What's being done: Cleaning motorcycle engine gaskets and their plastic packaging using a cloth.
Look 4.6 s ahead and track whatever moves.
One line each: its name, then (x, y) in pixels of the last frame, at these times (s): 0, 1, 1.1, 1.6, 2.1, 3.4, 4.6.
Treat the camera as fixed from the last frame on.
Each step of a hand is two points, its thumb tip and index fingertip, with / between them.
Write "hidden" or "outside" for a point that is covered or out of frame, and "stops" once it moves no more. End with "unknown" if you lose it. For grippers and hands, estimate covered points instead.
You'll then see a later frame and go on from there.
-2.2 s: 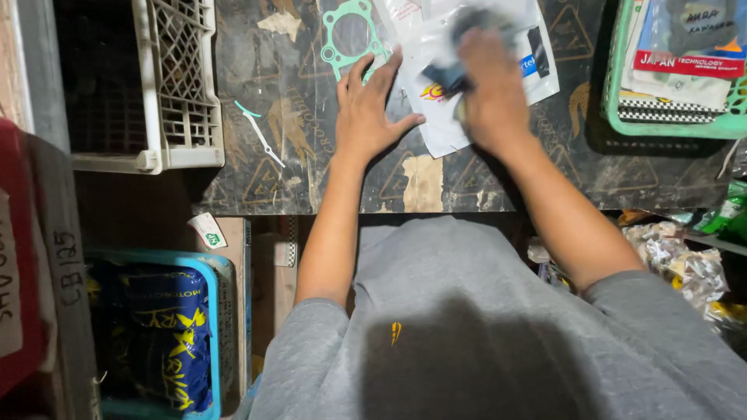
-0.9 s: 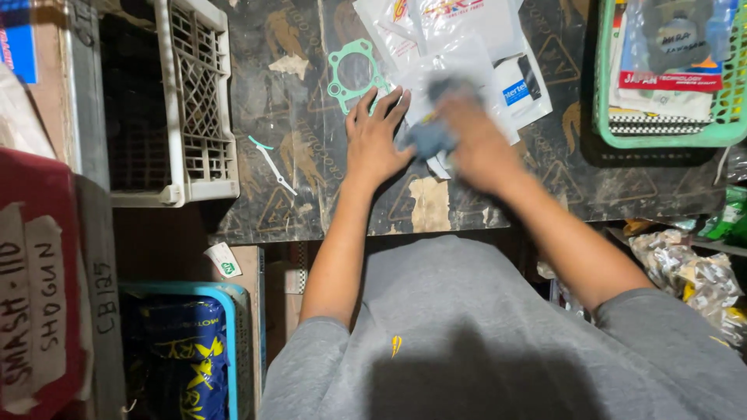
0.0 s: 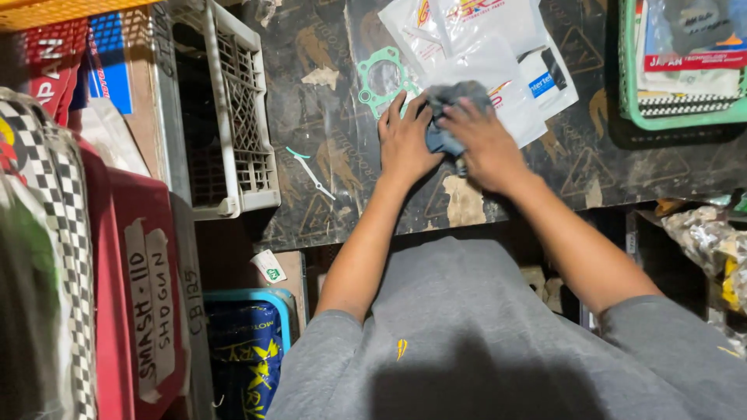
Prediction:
blue-grey cloth: (453, 117) (508, 110) (514, 106) (598, 41) (462, 107) (481, 111) (512, 132)
plastic packet with black gasket set: (488, 93) (476, 109) (482, 101) (497, 102) (508, 97) stops
left hand: (443, 150)/(430, 112) (463, 125)/(442, 107) (467, 122)/(452, 108) (465, 144)/(484, 138) (442, 135)/(446, 106) (451, 138)/(448, 108) (469, 136)/(451, 105)
right hand: (466, 148)/(443, 119) (512, 106)/(512, 77) (517, 104)/(517, 73) (593, 30)/(601, 16) (480, 146)/(457, 104) (499, 140)/(475, 95) (538, 163)/(507, 140)

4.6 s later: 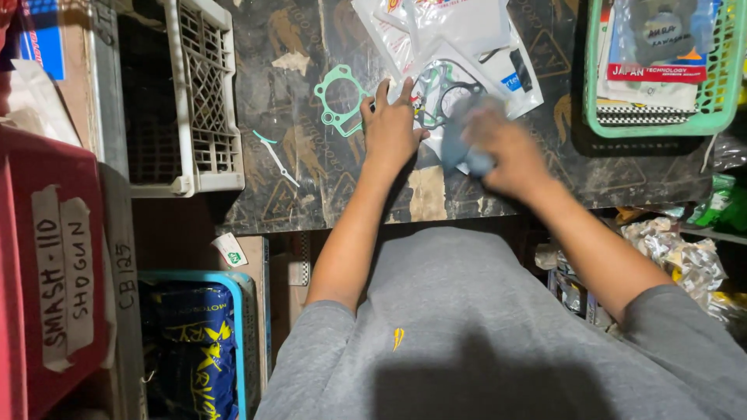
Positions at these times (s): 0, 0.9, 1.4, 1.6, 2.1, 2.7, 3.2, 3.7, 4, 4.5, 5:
blue-grey cloth: (467, 134) (493, 133) (465, 136) (452, 115) (432, 84) (409, 72) (420, 72) (439, 93) (436, 116) (514, 90) (474, 121)
left hand: (425, 136)/(409, 103) (426, 137)/(409, 109) (427, 135)/(411, 118) (420, 131)/(409, 105) (420, 129)/(412, 91) (416, 121)/(411, 110) (415, 115)/(399, 69) (416, 110)/(417, 79) (414, 116)/(414, 80) (415, 119)/(413, 87) (417, 122)/(423, 91)
right hand: (491, 166)/(461, 142) (492, 145)/(491, 128) (470, 148)/(464, 133) (469, 142)/(451, 115) (446, 102)/(437, 79) (429, 97)/(411, 70) (448, 100)/(425, 68) (461, 125)/(446, 89) (457, 139)/(443, 104) (516, 141)/(511, 84) (479, 161)/(469, 115)

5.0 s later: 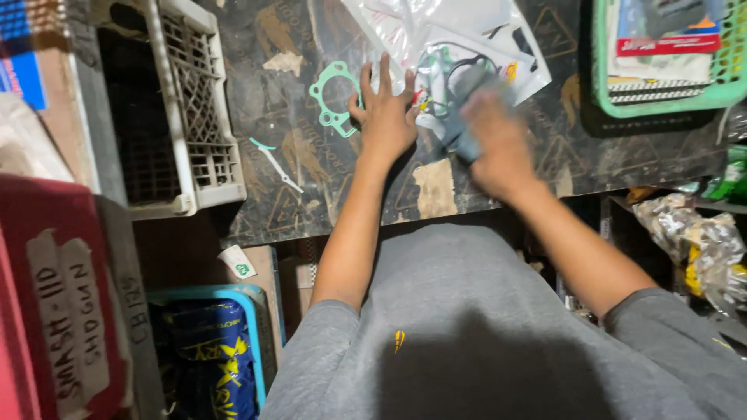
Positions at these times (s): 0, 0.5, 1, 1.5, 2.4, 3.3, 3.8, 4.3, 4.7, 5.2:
blue-grey cloth: (474, 111) (477, 121) (515, 140) stops
plastic packet with black gasket set: (465, 84) (480, 72) (508, 23) (549, 25) (719, 1) outside stops
stack of white GRS packets: (438, 16) (438, 16) (438, 16) (438, 16) (438, 16) outside outside outside (441, 24) (409, 35)
black rubber loop gasket: hidden hidden hidden hidden (527, 20) (527, 20) (527, 20) (527, 20) (527, 20) (499, 15)
left hand: (411, 115)/(414, 83) (439, 97)/(418, 83) (432, 56)/(421, 39) (489, 41)/outside (630, 52)/(623, 46) (465, 67)/(436, 43) (469, 50)/(444, 38) (467, 49)/(457, 35) (424, 65)/(420, 69) (393, 74)/(376, 66)
right hand: (479, 150)/(465, 104) (475, 134)/(469, 124) (512, 106)/(515, 69) (528, 89)/(521, 110) (669, 84)/(652, 82) (541, 25)/outside outside (512, 20)/outside (477, 70)/(493, 36) (480, 67)/(485, 62)

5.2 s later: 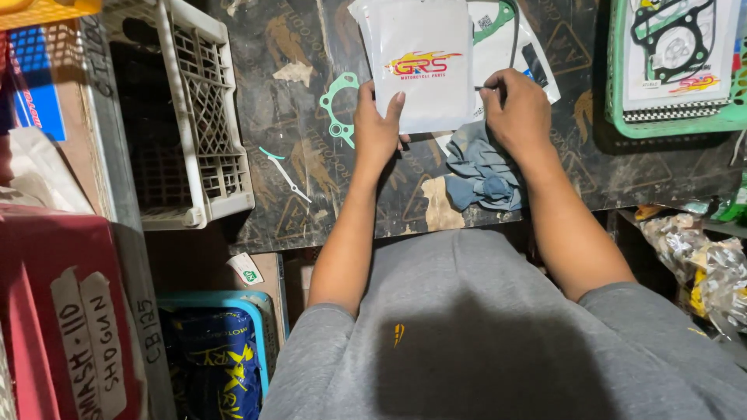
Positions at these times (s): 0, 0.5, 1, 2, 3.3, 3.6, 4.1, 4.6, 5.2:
blue-grey cloth: (483, 170) (483, 170) (483, 170) (486, 179) (452, 149) (482, 139) (486, 140) (452, 147) (435, 151)
stack of white GRS packets: (418, 64) (399, 57) (425, 57) (415, 43) stops
black rubber loop gasket: (509, 49) (495, 34) (508, 50) (460, 60) (468, 66) (502, 56) (481, 79) (445, 83) (424, 93)
left hand: (400, 97)/(383, 87) (385, 88)/(369, 79) (406, 99)/(386, 83) (440, 98)/(438, 76) (441, 82)/(448, 78) (464, 95)/(474, 89) (456, 103)/(464, 102) (415, 110)/(421, 101) (403, 118)/(407, 104)
right hand: (487, 93)/(493, 89) (529, 74)/(533, 67) (534, 83)/(540, 78) (486, 163)/(482, 147) (459, 100)/(459, 104) (485, 69)/(481, 67) (473, 84)/(470, 78) (438, 89)/(434, 89) (433, 102)/(421, 92)

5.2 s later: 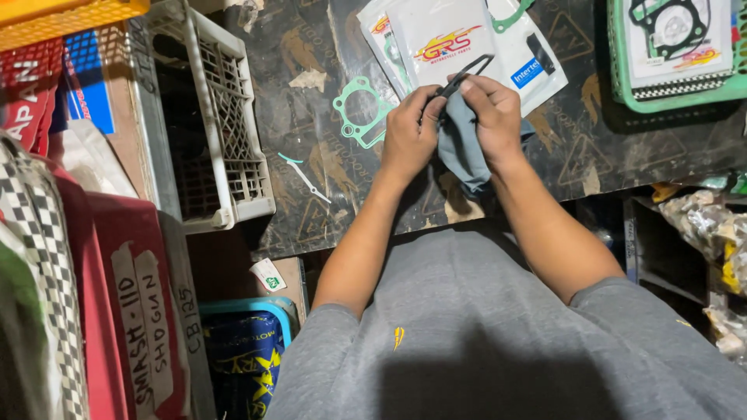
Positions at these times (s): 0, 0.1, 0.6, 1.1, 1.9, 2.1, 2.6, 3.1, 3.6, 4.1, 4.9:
blue-grey cloth: (467, 138) (468, 140) (478, 142) (467, 129) (454, 130) (453, 128) (468, 131) (456, 132) (471, 134) (478, 129) (500, 134)
black rubber loop gasket: (465, 73) (472, 77) (480, 49) (471, 40) (448, 41) (445, 38) (421, 63) (419, 67) (427, 64) (447, 86) (475, 84)
left hand: (439, 104)/(442, 91) (440, 101)/(443, 96) (454, 72)/(455, 73) (452, 68)/(456, 61) (445, 75)/(444, 71) (435, 67)/(438, 59) (416, 62)/(415, 60) (414, 66)/(413, 61) (415, 69)/(415, 57) (463, 87)/(455, 80) (472, 89)/(468, 91)
right hand: (467, 89)/(453, 82) (463, 95)/(455, 98) (470, 98)/(467, 84) (472, 76)/(468, 71) (465, 61)/(460, 62) (461, 62)/(453, 66) (428, 98)/(437, 94) (435, 86)/(443, 75) (444, 94)/(453, 89) (467, 89)/(472, 80) (508, 81)/(512, 73)

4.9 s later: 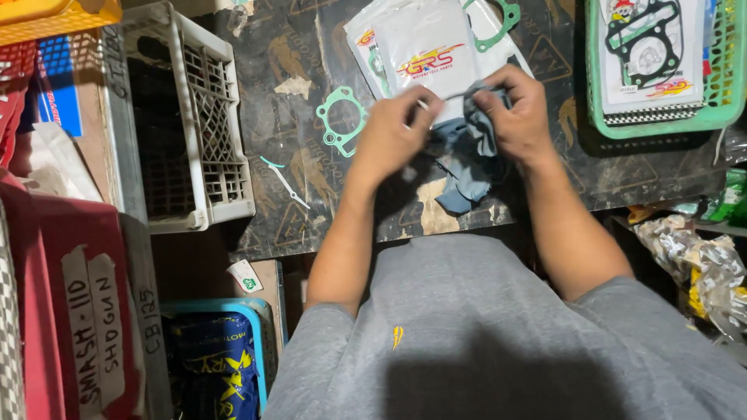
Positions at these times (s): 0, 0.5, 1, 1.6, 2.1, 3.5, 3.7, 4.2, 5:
blue-grey cloth: (470, 152) (467, 148) (463, 147) (449, 157) (432, 147) (413, 162) (423, 161) (426, 146) (457, 156)
black rubber loop gasket: (444, 103) (433, 95) (430, 92) (410, 128) (402, 139) (405, 111) (409, 111) (408, 112) (441, 89)
left hand: (437, 109)/(434, 110) (401, 82)/(420, 106) (386, 81)/(404, 105) (398, 112)/(401, 110) (383, 121)/(381, 127) (390, 132)/(391, 122) (392, 126)/(397, 118) (401, 110)/(400, 102) (429, 83)/(430, 81)
right hand: (478, 100)/(482, 93) (461, 94)/(470, 87) (465, 93)/(463, 89) (441, 118)/(438, 109) (436, 103)/(434, 90) (400, 121)/(397, 118) (409, 119)/(412, 117) (428, 119)/(423, 109) (464, 102)/(464, 114)

